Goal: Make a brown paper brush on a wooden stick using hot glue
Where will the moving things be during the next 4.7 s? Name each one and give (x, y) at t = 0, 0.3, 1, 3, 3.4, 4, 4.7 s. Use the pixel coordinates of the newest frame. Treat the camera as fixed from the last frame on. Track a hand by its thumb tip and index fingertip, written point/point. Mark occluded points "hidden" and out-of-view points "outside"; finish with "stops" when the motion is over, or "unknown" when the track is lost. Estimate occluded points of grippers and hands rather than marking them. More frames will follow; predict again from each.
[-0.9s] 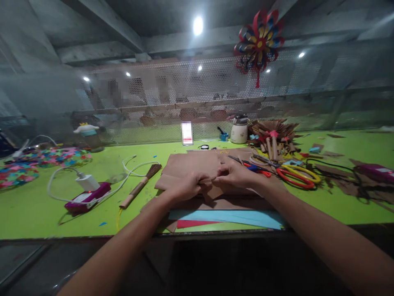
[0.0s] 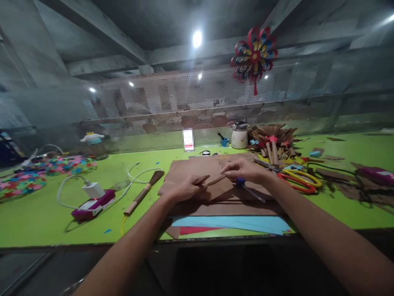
bundle of brown paper strips: (201, 180) (201, 180) (204, 183) (200, 180) (201, 180) (202, 180) (190, 169)
small brown paper piece: (219, 186) (222, 190) (214, 195) (212, 196) (217, 195) (218, 189) (215, 188)
right hand: (226, 175)/(223, 176) (226, 187)/(214, 180) (218, 189)/(215, 193) (217, 186)/(215, 185) (216, 185)/(221, 188) (224, 179)/(227, 183) (218, 185)/(215, 188)

